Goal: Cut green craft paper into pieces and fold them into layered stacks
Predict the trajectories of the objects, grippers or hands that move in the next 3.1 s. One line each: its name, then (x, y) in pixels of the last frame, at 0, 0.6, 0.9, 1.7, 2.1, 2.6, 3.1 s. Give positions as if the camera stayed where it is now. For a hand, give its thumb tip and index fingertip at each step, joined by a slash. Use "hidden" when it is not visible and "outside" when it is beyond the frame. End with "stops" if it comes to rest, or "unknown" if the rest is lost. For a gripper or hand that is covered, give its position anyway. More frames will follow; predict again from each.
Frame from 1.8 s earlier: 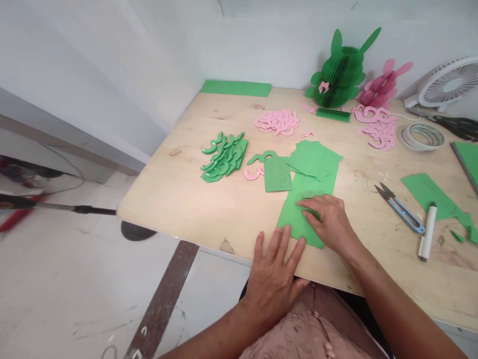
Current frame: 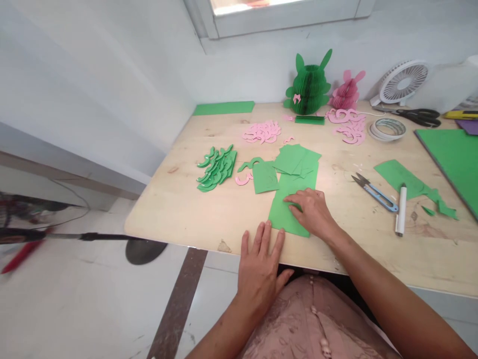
left hand: (294, 270)/(283, 232) (297, 265)/(286, 231) (298, 266)/(287, 231) (294, 266)/(291, 233) (289, 265)/(286, 232) (286, 265)/(286, 232) (285, 262)/(286, 232)
right hand: (291, 205)/(283, 204) (291, 206)/(284, 204) (291, 206)/(284, 205) (304, 242)/(294, 233) (293, 254)/(287, 237) (293, 251)/(289, 236) (313, 256)/(308, 245)

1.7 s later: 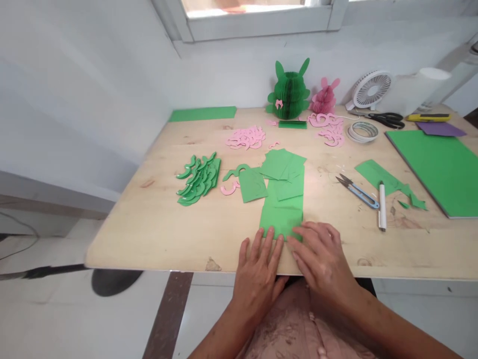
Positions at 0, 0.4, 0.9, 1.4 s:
right hand: (299, 249)/(288, 241) (288, 263)/(281, 245) (288, 259)/(283, 243) (309, 262)/(302, 250)

